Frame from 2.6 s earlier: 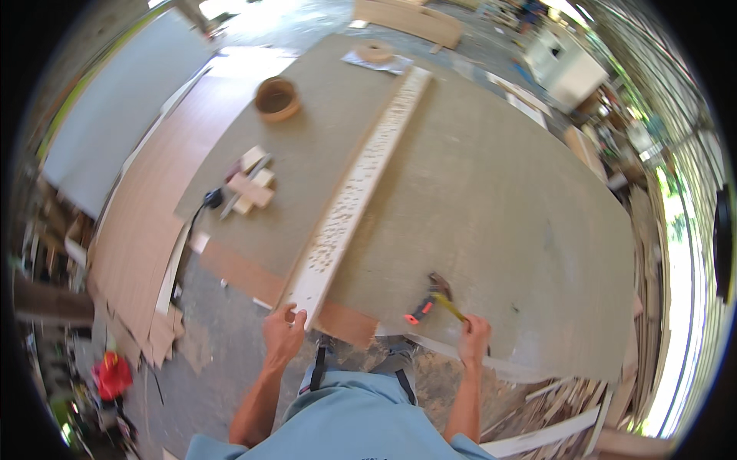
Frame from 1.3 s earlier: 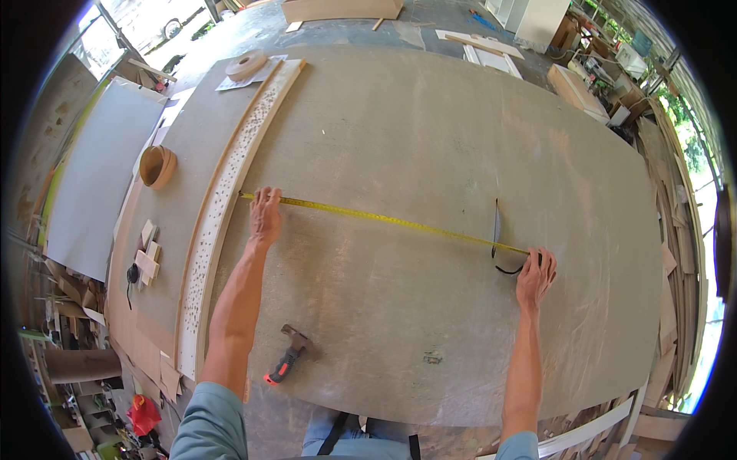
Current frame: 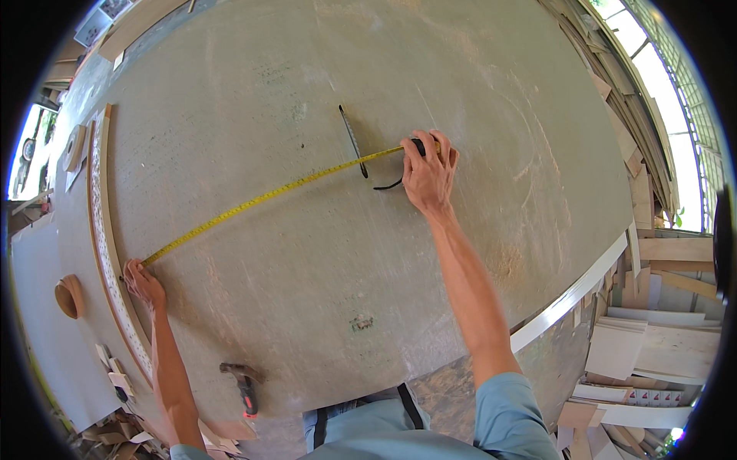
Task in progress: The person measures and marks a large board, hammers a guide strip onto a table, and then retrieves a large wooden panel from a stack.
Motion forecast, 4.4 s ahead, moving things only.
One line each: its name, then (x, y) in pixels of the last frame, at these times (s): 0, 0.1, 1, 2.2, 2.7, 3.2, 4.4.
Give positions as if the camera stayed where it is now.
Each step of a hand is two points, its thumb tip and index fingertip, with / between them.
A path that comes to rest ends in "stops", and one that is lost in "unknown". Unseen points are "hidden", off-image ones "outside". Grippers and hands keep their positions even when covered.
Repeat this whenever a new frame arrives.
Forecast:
left hand: (138, 264)/(137, 261) (138, 264)/(136, 261) (150, 372)/(145, 387) (176, 391)/(177, 403) stops

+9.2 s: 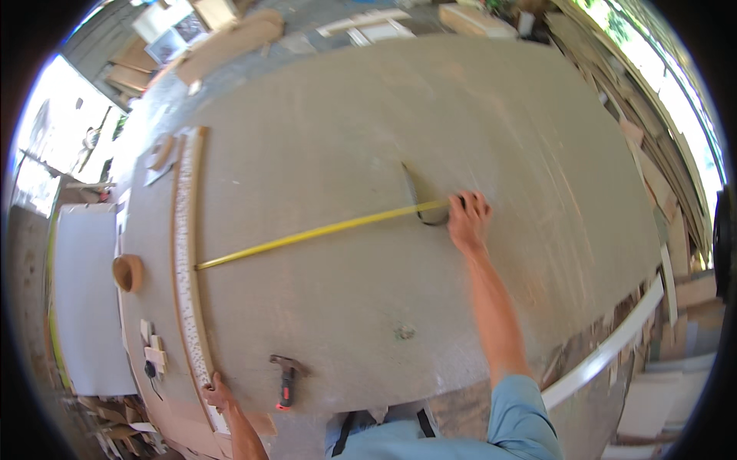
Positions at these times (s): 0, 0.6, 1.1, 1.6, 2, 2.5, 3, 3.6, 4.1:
black tape measure with yellow blade: (464, 204) (441, 384) (254, 438) (187, 400) (185, 367) (177, 373) stops
long white guide strip with wooden edges: (185, 267) (212, 271) (213, 278) (220, 263) stops
claw hammer with black and red handle: (287, 378) (287, 378) (287, 378) (287, 378) (313, 358) (265, 396) (228, 391) (206, 395) (212, 387)
left hand: (216, 374)/(212, 386) (230, 409)/(237, 403) (233, 419)/(235, 409) (193, 388)/(196, 383) (205, 363)/(188, 349) (208, 326)/(190, 309) (211, 315)/(195, 296) stops
right hand: (454, 209)/(453, 200) (445, 360)/(449, 355) (263, 419)/(270, 407) (269, 389)/(276, 380) (313, 370)/(325, 364) (271, 406)/(275, 393) (237, 403)/(247, 399) (220, 404)/(222, 397) (226, 399)/(232, 391)

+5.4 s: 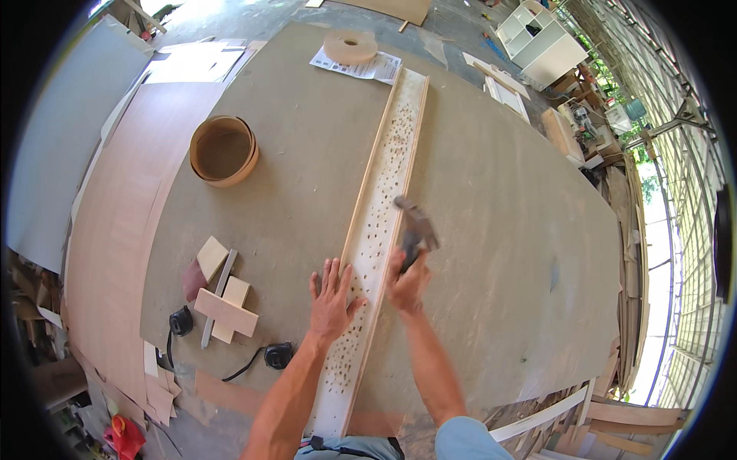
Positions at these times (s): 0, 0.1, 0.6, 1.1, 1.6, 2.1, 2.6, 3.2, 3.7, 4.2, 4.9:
claw hammer with black and red handle: (412, 239) (384, 237) (399, 201) (417, 148) (421, 130) (396, 196) (357, 287) (341, 319) (343, 325) stops
right hand: (390, 245)/(399, 249) (385, 251)/(398, 258) (391, 212)/(400, 224) (411, 152)/(424, 161) (416, 136)/(425, 148) (388, 205)/(401, 212) (379, 372)/(383, 371) (426, 421)/(422, 427) (424, 399)/(425, 397) (378, 392)/(381, 389) (278, 404)/(282, 401)

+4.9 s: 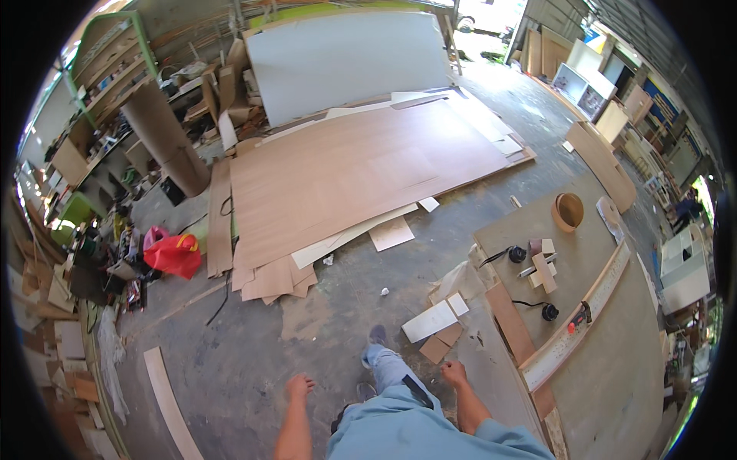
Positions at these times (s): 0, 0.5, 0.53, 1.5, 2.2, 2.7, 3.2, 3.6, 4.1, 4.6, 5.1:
left hand: (304, 374)/(307, 375) (286, 326)/(287, 329) (285, 322)/(285, 324) (400, 163)/(397, 165) (471, 150)/(467, 153) (502, 143)/(499, 145) (542, 131)/(539, 134) (527, 133)/(525, 135) (531, 101)/(528, 104) (510, 101)/(509, 103) (506, 93)/(507, 95)
right hand: (443, 367)/(443, 369) (406, 307)/(407, 310) (406, 298)/(407, 300) (474, 238)/(472, 240) (540, 187)/(537, 189) (555, 197)/(552, 199) (568, 188)/(567, 189) (588, 151)/(587, 152) (563, 135)/(562, 136) (540, 105)/(540, 107) (505, 73)/(504, 74)

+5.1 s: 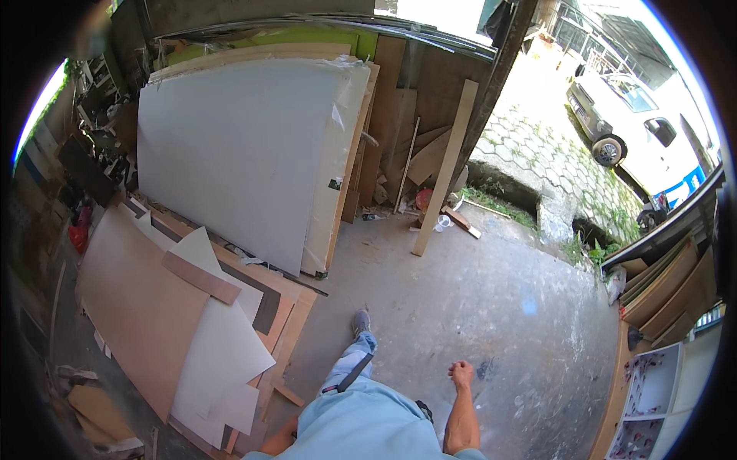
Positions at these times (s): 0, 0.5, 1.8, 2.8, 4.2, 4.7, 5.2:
large white-faced wooden panel: (236, 161) (236, 161) (236, 161) (275, 88) (229, 77) (231, 76) (225, 77)
left hand: (307, 413)/(307, 415) (292, 228)/(292, 228) (372, 91)/(372, 84) (379, 96)/(377, 97) (327, 92)/(317, 90) (261, 86)/(244, 111) (254, 89)/(245, 113)
right hand: (457, 364)/(452, 365) (426, 287)/(422, 289) (385, 41)/(386, 34) (381, 45)/(384, 35) (298, 108)/(272, 104) (295, 107)/(282, 110) (354, 86)/(361, 72)

